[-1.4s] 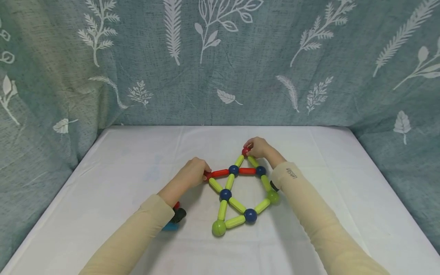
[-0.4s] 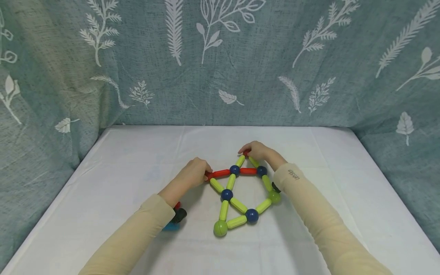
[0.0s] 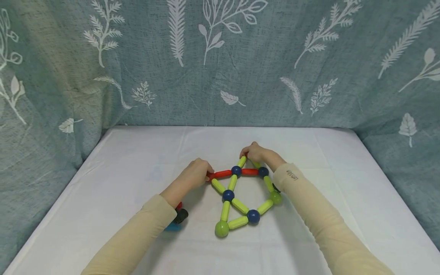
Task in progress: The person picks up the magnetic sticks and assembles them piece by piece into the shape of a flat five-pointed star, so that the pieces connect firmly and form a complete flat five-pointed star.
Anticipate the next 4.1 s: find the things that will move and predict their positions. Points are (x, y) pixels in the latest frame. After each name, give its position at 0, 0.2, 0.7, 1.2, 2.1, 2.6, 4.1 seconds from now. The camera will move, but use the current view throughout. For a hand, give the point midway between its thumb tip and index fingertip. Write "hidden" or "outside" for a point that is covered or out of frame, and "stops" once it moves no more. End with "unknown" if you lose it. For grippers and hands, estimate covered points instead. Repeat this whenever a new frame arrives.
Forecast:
red magnetic stick: hidden hidden hidden hidden (172, 205) (172, 205) (182, 181)
left hand: (203, 175) (203, 175) (204, 175) (203, 175) (206, 215) (214, 222) (172, 181)
right hand: (236, 157) (237, 157) (245, 158) (265, 194) (259, 171) (252, 166) (251, 167)

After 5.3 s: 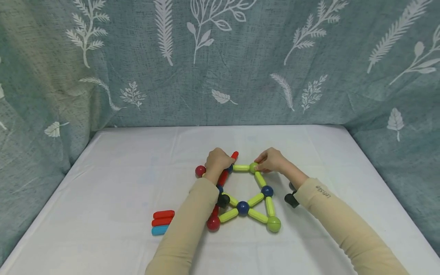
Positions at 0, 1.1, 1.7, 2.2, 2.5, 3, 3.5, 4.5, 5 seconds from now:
red magnetic stick: (233, 159) (231, 157) (231, 157) (231, 157) (231, 157) (231, 157) (224, 158) (203, 179) (203, 179)
left hand: (221, 161) (219, 160) (206, 161) (195, 169) (195, 169) (195, 169) (190, 175) (199, 216) (177, 203)
right hand: (245, 165) (245, 165) (245, 165) (245, 165) (247, 167) (264, 218) (265, 212) (266, 170) (266, 170)

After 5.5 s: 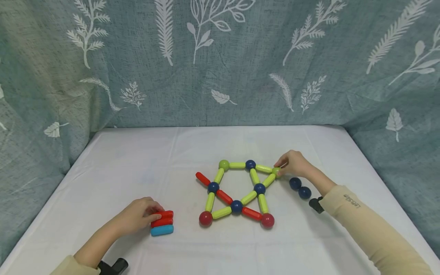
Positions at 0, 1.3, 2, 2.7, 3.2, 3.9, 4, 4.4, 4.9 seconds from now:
red magnetic stick: (203, 179) (203, 179) (203, 179) (203, 170) (221, 156) (234, 159) stops
red magnetic stick: (163, 215) (211, 165) (211, 166) (214, 160) (235, 154) (250, 160) stops
left hand: (157, 214) (203, 164) (200, 214) (191, 206) (191, 178) (198, 172) stops
right hand: (266, 170) (266, 170) (266, 170) (266, 178) (267, 203) (265, 223) (267, 215) (281, 178) (282, 178)

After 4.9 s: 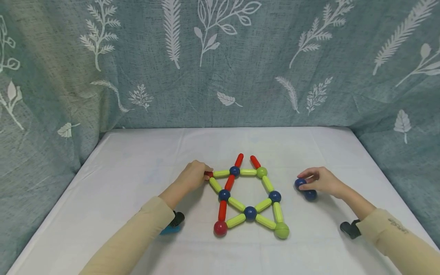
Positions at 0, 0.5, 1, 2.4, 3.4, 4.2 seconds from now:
red magnetic stick: (239, 160) (239, 160) (239, 160) (239, 160) (239, 160) (223, 168)
red magnetic stick: (255, 162) (255, 162) (255, 162) (255, 162) (255, 162) (234, 162)
dark blue magnetic ball: (300, 184) (274, 154) (246, 147) (247, 152) (247, 153) (222, 158)
right hand: (287, 180) (262, 152) (237, 146) (237, 152) (268, 226) (279, 202)

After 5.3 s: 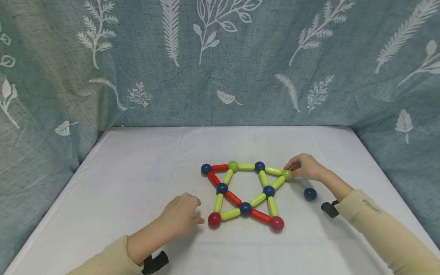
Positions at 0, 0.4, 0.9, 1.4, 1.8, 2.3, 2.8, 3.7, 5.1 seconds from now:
red magnetic stick: (214, 180) (214, 180) (214, 180) (214, 180) (214, 180) (214, 180) (214, 180) (214, 180) (211, 193)
red magnetic stick: (220, 167) (220, 167) (220, 167) (220, 167) (220, 167) (220, 167) (220, 167) (220, 167) (213, 179)
red magnetic stick: hidden (167, 221) (168, 220) (187, 189) (233, 154) (240, 157) (238, 160) (238, 160) (227, 162)
dark blue magnetic ball: (206, 170) (206, 170) (206, 170) (206, 170) (206, 170) (206, 170) (206, 170) (206, 173) (199, 185)
left hand: (193, 216) (165, 224) (160, 218) (180, 189) (222, 156) (230, 158) (228, 161) (203, 171) (197, 182)

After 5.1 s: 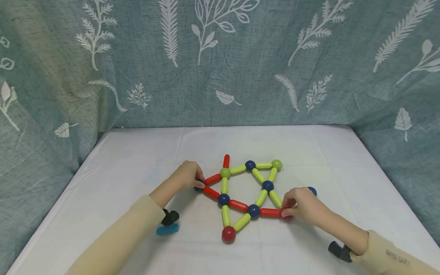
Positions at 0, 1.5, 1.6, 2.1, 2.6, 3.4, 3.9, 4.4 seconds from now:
red magnetic stick: (211, 193) (233, 219) stops
red magnetic stick: (212, 180) (220, 210) stops
red magnetic stick: (226, 162) (211, 186) stops
dark blue magnetic ball: (199, 186) (217, 227) stops
light blue magnetic stick: (168, 229) hidden hidden (169, 226) (202, 178) (216, 170) stops
left hand: (197, 183) (193, 215) (182, 215) (163, 225) (194, 179) (208, 169) (209, 178) (212, 225)
right hand: (271, 210) (272, 170) stops

